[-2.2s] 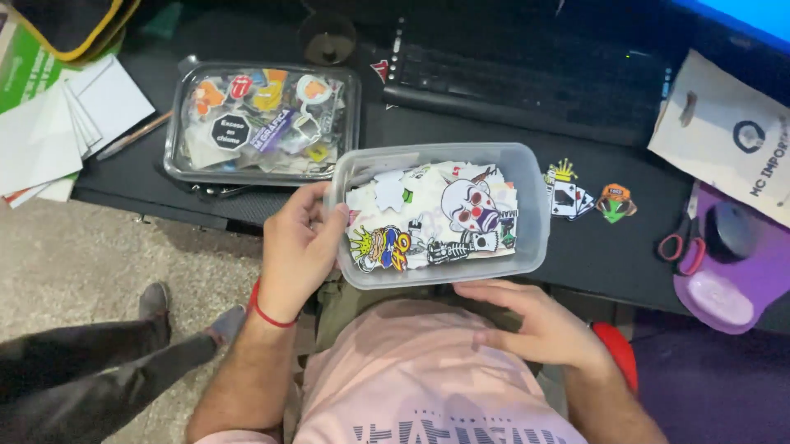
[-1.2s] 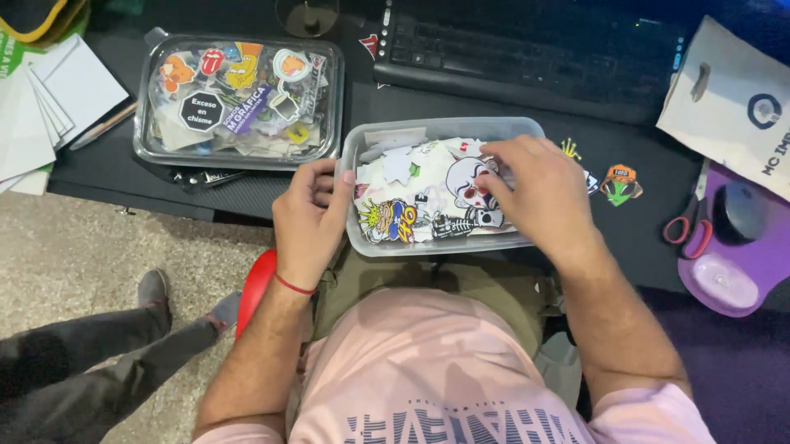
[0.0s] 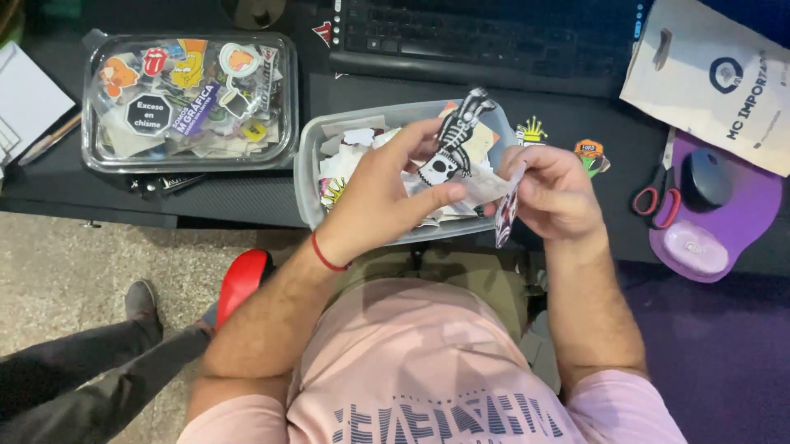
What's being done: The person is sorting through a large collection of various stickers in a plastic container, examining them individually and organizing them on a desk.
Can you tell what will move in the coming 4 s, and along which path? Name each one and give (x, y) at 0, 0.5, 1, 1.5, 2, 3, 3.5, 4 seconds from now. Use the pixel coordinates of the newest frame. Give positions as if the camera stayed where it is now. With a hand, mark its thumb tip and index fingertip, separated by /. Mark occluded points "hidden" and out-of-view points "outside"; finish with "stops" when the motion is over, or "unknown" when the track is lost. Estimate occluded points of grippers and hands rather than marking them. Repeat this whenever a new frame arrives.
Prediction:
clown mask sticker: (507, 210) (654, 158) (604, 166) (554, 174) stops
black and white skeleton sticker: (454, 138) (374, 147) (405, 165) (393, 155) (396, 156) (445, 168) (252, 107) (213, 90)
square white decal with faint logo: (481, 183) (404, 186) (417, 198) (412, 197) (410, 201) (370, 169) (253, 117) (216, 101)
beige card with orange corners: (475, 138) (475, 138) (464, 134) (547, 86) (577, 5) hidden hidden hidden
left hand: (465, 192)/(451, 125) (378, 169)/(383, 157) (392, 179)/(396, 177) (388, 180)/(388, 160) (386, 183)/(388, 160) (344, 159)/(342, 146) (246, 131)/(211, 86) (207, 94)/(147, 57)
right hand: (521, 189)/(512, 184) (674, 145)/(696, 128) (465, 147)/(479, 117) (581, 76)/(564, 99) (597, 15)/outside (484, 161)/(497, 142) (485, 211)/(462, 184) (484, 193)/(465, 173)

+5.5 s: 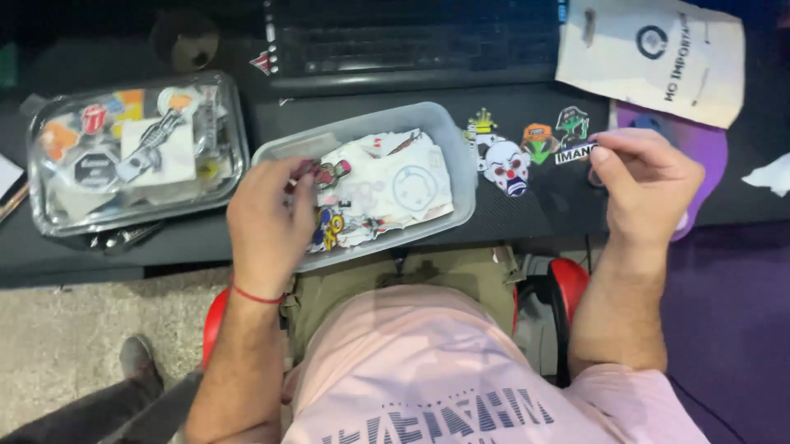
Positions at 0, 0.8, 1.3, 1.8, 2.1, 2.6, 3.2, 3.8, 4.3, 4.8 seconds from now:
IMANOL name sticker: (574, 137) (523, 167) (517, 178) stops
doll sticker with pink bow: (326, 174) (313, 160) (286, 157) (286, 157) (286, 157) (286, 157) (286, 157) (304, 151) hidden hidden
yellow and blue crowned 46 sticker: (327, 228) (327, 228) (317, 223) (370, 210) (411, 189) (408, 226) (405, 268) (483, 207) (438, 236) (420, 239)
Bugs Bunny sticker: (360, 229) (360, 229) (360, 229) (360, 229) (360, 229) (363, 218) (373, 213) (504, 203) (442, 236) (425, 235)
left hand: (304, 179)/(310, 165) (295, 156)/(286, 131) (311, 219)/(305, 204) (364, 207)/(360, 183) (340, 232)/(328, 203) (360, 194)/(362, 189) (338, 197)/(341, 206) (287, 139)/(279, 141) (409, 243)/(418, 224) (398, 250)/(397, 243)
right hand: (594, 146)/(603, 136) (513, 175)/(516, 172) (411, 215)/(417, 211) (382, 203)/(380, 190) (433, 187)/(440, 180) (429, 230)/(433, 218) (419, 260)/(420, 248) (490, 203)/(599, 118) (445, 248)/(512, 169) (428, 247)/(447, 196)

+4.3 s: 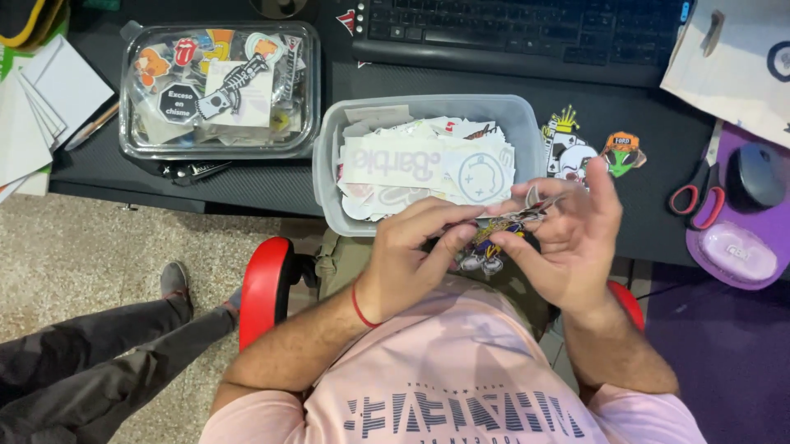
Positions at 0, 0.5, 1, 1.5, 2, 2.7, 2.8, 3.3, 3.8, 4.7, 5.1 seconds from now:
yellow and blue crowned 46 sticker: (501, 227) (485, 226) (470, 251) (504, 175) (514, 22) stops
Bugs Bunny sticker: (506, 228) (488, 223) (447, 226) (526, 156) (518, 36) stops
white Barbie decal: (394, 162) (394, 162) (394, 162) (394, 162) (411, 157) (388, 128) (405, 136) (385, 135) (378, 139) (386, 151) hidden
white smiley face decal: (480, 176) (480, 176) (480, 176) (480, 176) (480, 176) (495, 178) (472, 161) (370, 156) (368, 155) hidden hidden
left hand: (468, 229)/(480, 211) (455, 235)/(456, 227) (426, 222)/(428, 211) (414, 219)/(427, 193) (401, 189)/(402, 139) (392, 147)/(386, 127) (402, 143)/(404, 130) (373, 144)/(362, 119) (368, 144)/(358, 123) (387, 166)/(390, 146) (445, 191)/(449, 164)
right hand: (500, 241)/(597, 169) (481, 236)/(512, 187) (463, 251)/(473, 241) (498, 170)/(527, 153) (492, 110)/(500, 79) (526, 158)/(532, 153) (508, 161)/(516, 157) (481, 201)/(484, 164) (481, 187)/(488, 176) (495, 213)/(500, 226) (506, 216)/(514, 229)

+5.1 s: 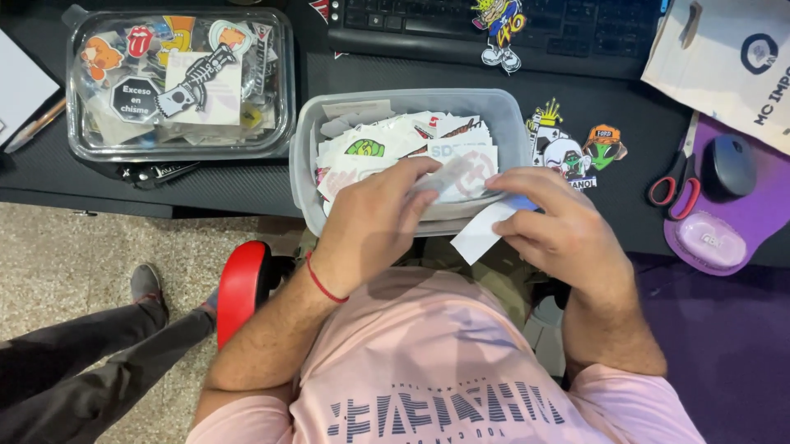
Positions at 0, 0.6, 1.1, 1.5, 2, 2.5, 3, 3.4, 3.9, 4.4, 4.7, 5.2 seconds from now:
stack of white logo decals: (426, 203) (441, 203) (450, 200) (326, 134) (339, 144) (354, 145) (298, 132) (291, 143) (297, 143) (310, 133) (338, 133) (377, 155)
bunch of white hand-sign decals: (405, 204) (405, 204) (405, 204) (405, 204) (405, 204) (405, 204) (405, 204) (401, 192) (444, 165) (441, 142) (440, 120) (463, 108)
left hand: (431, 192)/(434, 165) (439, 194)/(449, 163) (449, 208)/(453, 195) (308, 139)/(306, 115) (327, 154)/(313, 122) (344, 156)/(330, 119) (309, 146)/(274, 107) (297, 156)/(253, 118) (300, 158)/(253, 118) (310, 153)/(283, 120) (340, 155)/(323, 119) (394, 171)/(361, 132)
right hand: (494, 216)/(502, 230) (502, 216)/(503, 228) (474, 204)/(476, 164) (472, 197)/(458, 151) (493, 154)/(501, 131) (463, 161)/(481, 125) (436, 169)/(427, 110) (461, 207)/(454, 179) (492, 166)/(500, 137) (501, 132)/(503, 90) (499, 113)/(495, 80) (496, 116)/(506, 74)

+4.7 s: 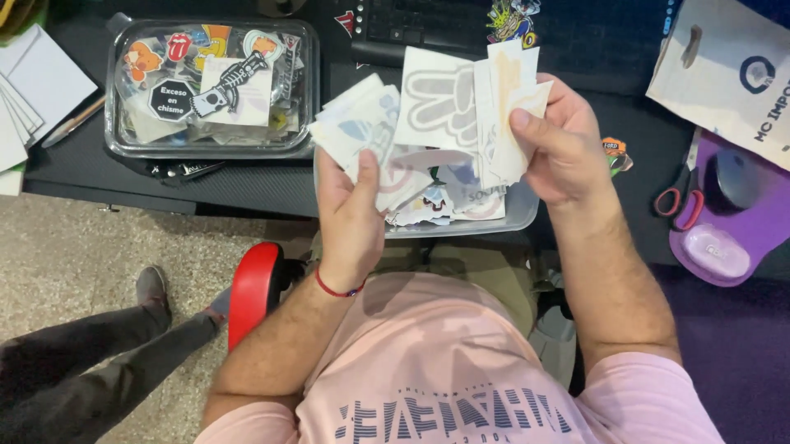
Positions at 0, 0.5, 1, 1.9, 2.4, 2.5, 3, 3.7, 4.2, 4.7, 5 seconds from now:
stack of white logo decals: (362, 133) (398, 154) (380, 150) (379, 128) (395, 136) (394, 138) (373, 113) (366, 111) (374, 126) (389, 112) (365, 110)
bunch of white hand-sign decals: (472, 111) (485, 105) (520, 143) (480, 146) (464, 191) (463, 192) (497, 175) (436, 150) (451, 130) (423, 138) (445, 150)
left hand: (363, 153)/(348, 120) (415, 169)/(384, 132) (404, 172)/(366, 138) (382, 134)/(365, 108) (391, 133)/(393, 109) (412, 153)/(395, 116) (386, 135)/(359, 97) (361, 129)/(359, 99) (377, 137)/(368, 105) (386, 137)/(372, 101) (360, 128)/(341, 97)
right hand: (514, 117)/(509, 88) (511, 121)/(520, 83) (540, 158)/(553, 126) (502, 150)/(521, 135) (467, 196)/(448, 192) (475, 193)/(449, 191) (524, 188)/(522, 168) (434, 178)/(441, 153) (452, 162)/(463, 132) (432, 161)/(447, 122) (452, 154)/(468, 131)

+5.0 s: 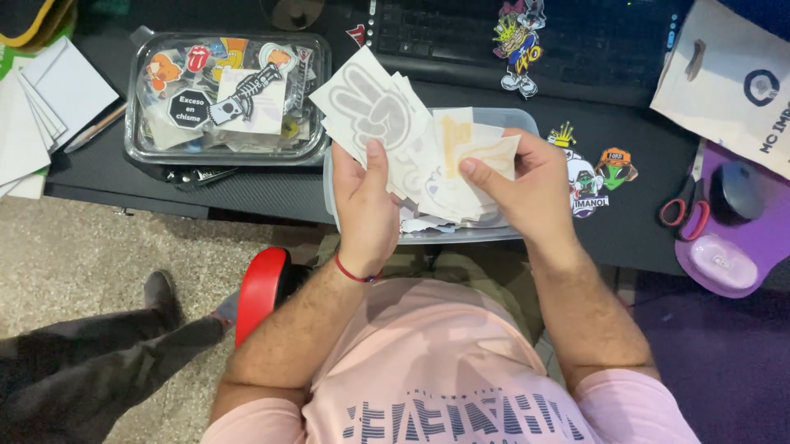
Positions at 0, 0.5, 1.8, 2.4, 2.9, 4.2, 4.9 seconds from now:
stack of white logo decals: (374, 121) (415, 149) (201, 91) stops
bunch of white hand-sign decals: (451, 160) (415, 143) (201, 87) stops
green ALUCINADO sticker: hidden hidden (448, 167) (423, 112) (458, 111) (588, 177) (588, 177)
small white decal with gray print: hidden hidden (475, 183) (608, 183) (484, 210) hidden hidden
left hand: (369, 138)/(351, 108) (405, 144)/(402, 120) (429, 194)/(431, 165) (393, 149)/(412, 117) (412, 153)/(422, 147) (432, 212)/(415, 170) (427, 214)/(434, 199)
right hand: (457, 164)/(473, 142) (416, 131)/(425, 69) (476, 206)/(477, 153) (570, 193)/(607, 176) (476, 213)/(472, 210) (615, 169)/(630, 141) (497, 222)/(491, 207)

